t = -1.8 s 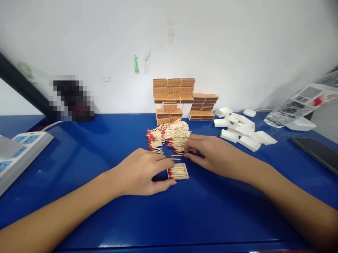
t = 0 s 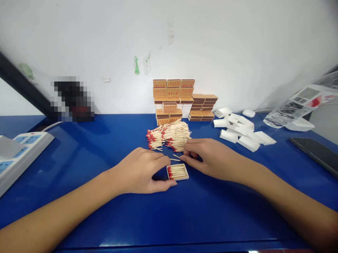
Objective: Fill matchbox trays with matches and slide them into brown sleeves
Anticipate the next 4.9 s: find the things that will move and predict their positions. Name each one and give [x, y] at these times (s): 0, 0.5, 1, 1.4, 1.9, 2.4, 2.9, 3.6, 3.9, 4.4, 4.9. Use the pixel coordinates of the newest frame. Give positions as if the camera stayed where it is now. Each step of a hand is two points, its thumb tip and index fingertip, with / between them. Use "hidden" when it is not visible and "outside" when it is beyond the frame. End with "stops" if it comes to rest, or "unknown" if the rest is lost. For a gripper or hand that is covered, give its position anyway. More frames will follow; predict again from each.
white matchbox tray: [177, 172] [177, 173] [175, 170] [176, 170] [176, 171] [176, 172] [177, 171] [174, 170] [176, 170] [176, 166] [176, 163]
white matchbox tray: [229, 136] [229, 136] [229, 136] [229, 136] [229, 136] [229, 136] [229, 136] [229, 136] [229, 136] [229, 136] [213, 133]
red-tipped match: [177, 157] [183, 161] [179, 157] hidden hidden hidden hidden hidden hidden hidden hidden
left hand: [174, 182]/[166, 169] [172, 182]/[165, 171] [171, 178]/[165, 169] [172, 178]/[165, 168] [173, 180]/[165, 168] [172, 181]/[165, 170] [173, 180]/[164, 169] [173, 178]/[164, 167] [172, 177]/[166, 166] [170, 174]/[166, 163] [170, 160]/[166, 144]
right hand: [183, 156]/[192, 161] [187, 155]/[182, 158] [187, 158]/[191, 160] [186, 173]/[187, 177] [187, 172]/[188, 176] [182, 160]/[179, 163] [184, 153]/[188, 157] [184, 173]/[189, 178] [188, 149]/[189, 153] [227, 127]/[233, 129] [214, 141]/[218, 143]

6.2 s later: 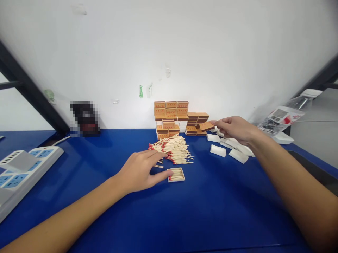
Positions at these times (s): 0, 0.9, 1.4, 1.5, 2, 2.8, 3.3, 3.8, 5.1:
white matchbox tray: [176, 175] [179, 169] [183, 155] [182, 155] [180, 150] [178, 147] hidden hidden hidden
brown matchbox sleeve: [206, 126] [163, 149] [165, 153] [165, 154] [165, 151] [167, 147] [165, 141] [146, 130] [152, 127]
left hand: [171, 172]/[167, 157] [162, 159]/[160, 146] [164, 162]/[164, 149] [163, 162]/[164, 149] [163, 159]/[162, 146] [164, 155]/[162, 143] [162, 148]/[158, 137] [145, 132]/[144, 129] [154, 151]/[152, 149]
right hand: [209, 121]/[220, 128] [185, 176]/[183, 167] [187, 162]/[184, 152] [188, 161]/[183, 152] [183, 154]/[180, 148] [181, 152]/[178, 142] [174, 161]/[171, 135] [187, 146]/[183, 148] [192, 127]/[199, 133]

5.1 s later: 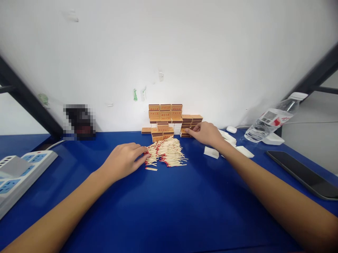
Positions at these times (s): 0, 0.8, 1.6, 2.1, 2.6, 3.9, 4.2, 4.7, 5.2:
white matchbox tray: [211, 153] [188, 171] [169, 179] [167, 176] [166, 174] stops
bunch of red-tipped matches: hidden [171, 162] [167, 159] [171, 162] [171, 161] [169, 171] [169, 170] [166, 172] [165, 173]
left hand: [147, 155]/[146, 153] [161, 175]/[158, 166] [167, 187]/[166, 178] [165, 183]/[163, 174] [164, 181]/[162, 173] [164, 180]/[162, 171] [164, 180]/[163, 171] [165, 181]/[163, 172] [165, 180]/[161, 174]
right hand: [186, 130]/[193, 136] [190, 174]/[190, 168] [172, 161]/[173, 159] [171, 162]/[175, 161] [173, 163]/[179, 162] [172, 173]/[170, 169] [176, 177]/[176, 169] [172, 172]/[173, 176] [168, 174]/[165, 172]

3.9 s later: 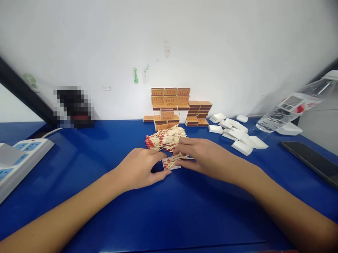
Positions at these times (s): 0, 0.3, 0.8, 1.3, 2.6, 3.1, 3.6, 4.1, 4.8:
white matchbox tray: [172, 164] [172, 163] [170, 164] [170, 164] [168, 164] [167, 165] [167, 165] [167, 166] [163, 166]
bunch of red-tipped matches: [174, 160] [175, 160] [171, 162] [170, 162] [168, 162] [166, 164] [165, 164] [166, 164] hidden
left hand: [169, 170]/[166, 161] [169, 170]/[167, 160] [169, 171]/[167, 161] [169, 170]/[165, 163] [169, 171]/[164, 163] [170, 171]/[162, 165] [170, 172]/[162, 164] [170, 172]/[162, 165] [168, 171]/[160, 167]
right hand: [178, 163]/[175, 159] [182, 167]/[182, 159] [178, 162]/[178, 166] [174, 164]/[171, 161] [174, 164]/[174, 168] [174, 165]/[173, 167] [174, 167]/[175, 171] [174, 167]/[176, 171] [166, 166]/[170, 171]

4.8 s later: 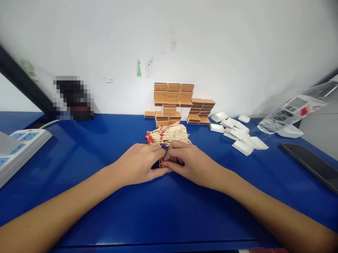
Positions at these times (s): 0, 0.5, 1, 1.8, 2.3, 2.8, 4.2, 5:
white matchbox tray: [163, 162] [164, 162] [169, 163] [168, 162] [167, 162] [168, 164] stops
right hand: [166, 163]/[170, 168] [166, 165]/[169, 169] [179, 156]/[176, 158] [178, 164]/[179, 168] [178, 166]/[173, 170] [176, 162]/[172, 165] [181, 154]/[185, 158] [184, 159]/[184, 155]

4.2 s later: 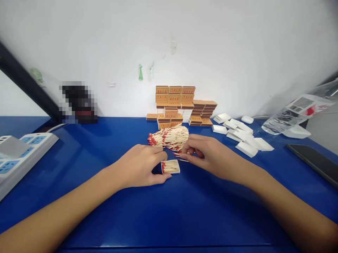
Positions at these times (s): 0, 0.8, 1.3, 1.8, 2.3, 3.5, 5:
right hand: [182, 156]/[187, 159] [186, 161]/[186, 157] [184, 159]/[190, 160] [190, 155]/[193, 157] [175, 167]/[177, 167] [193, 151]/[194, 154] [186, 153]/[190, 155]

